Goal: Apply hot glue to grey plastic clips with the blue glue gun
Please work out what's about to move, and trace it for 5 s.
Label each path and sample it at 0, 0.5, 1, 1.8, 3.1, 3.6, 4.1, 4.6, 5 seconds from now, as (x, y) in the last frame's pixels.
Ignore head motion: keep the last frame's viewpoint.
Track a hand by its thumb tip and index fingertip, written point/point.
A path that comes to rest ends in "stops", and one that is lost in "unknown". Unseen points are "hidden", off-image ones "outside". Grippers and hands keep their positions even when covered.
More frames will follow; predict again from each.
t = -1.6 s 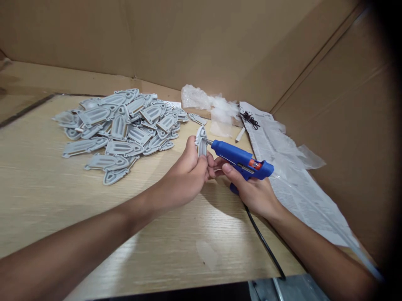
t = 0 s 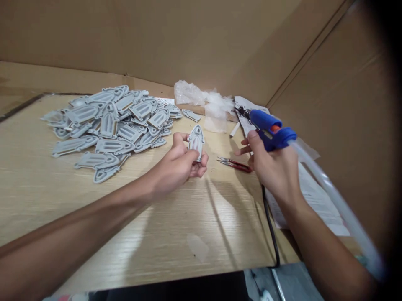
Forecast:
blue hot glue gun: (271, 130) (261, 134) (264, 137) (254, 154) (241, 155) (266, 131) (280, 126) (271, 130) (251, 142)
grey plastic clip: (196, 143) (212, 154) (203, 143) (201, 148) (202, 150) (212, 168) (210, 168) (211, 171) (210, 172)
left hand: (201, 153)/(192, 145) (216, 152)/(212, 155) (213, 143)/(214, 137) (205, 139)/(221, 134) (204, 141)/(214, 143) (215, 158)/(228, 162) (211, 159)/(223, 166) (212, 160)/(230, 165) (214, 159)/(226, 172)
right hand: (248, 130)/(248, 140) (228, 143)/(239, 147) (249, 133)/(236, 150) (230, 161)/(212, 152) (226, 160)/(230, 153) (247, 127)/(232, 138) (260, 125)/(247, 142) (249, 133)/(240, 141) (216, 168)/(219, 147)

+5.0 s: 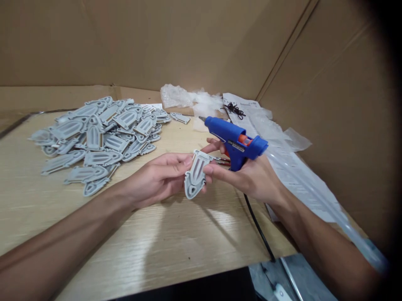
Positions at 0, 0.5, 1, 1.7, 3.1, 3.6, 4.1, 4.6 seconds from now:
blue hot glue gun: (234, 140) (235, 138) (236, 137) (233, 139) (281, 119) (267, 120) (262, 120) (255, 120)
grey plastic clip: (197, 174) (199, 175) (195, 169) (198, 169) (163, 140) hidden hidden hidden
left hand: (197, 161)/(211, 172) (199, 163)/(213, 170) (194, 158)/(208, 164) (204, 159)/(215, 158) (160, 131)/(175, 132) unknown
right hand: (202, 169)/(206, 147) (209, 159)/(209, 155) (210, 157)/(211, 152) (202, 168)/(217, 154) (248, 123)/(257, 129) (240, 129)/(246, 132) (237, 126)/(239, 131) (237, 127)/(239, 130)

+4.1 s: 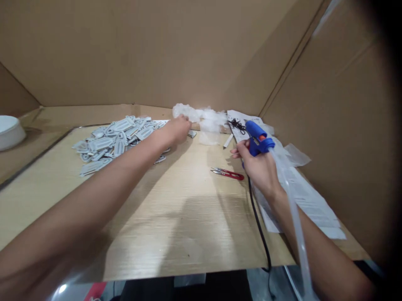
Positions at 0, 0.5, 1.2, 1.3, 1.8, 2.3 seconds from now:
blue hot glue gun: (258, 139) (252, 138) (270, 137) (276, 136) (268, 139) hidden
grey plastic clip: (190, 133) (192, 132) (179, 154) (174, 149) (182, 143) (182, 143)
right hand: (236, 143)/(239, 147) (236, 143)/(239, 146) (253, 135)/(254, 138) (265, 132)/(263, 136) (248, 143)/(264, 144) unknown

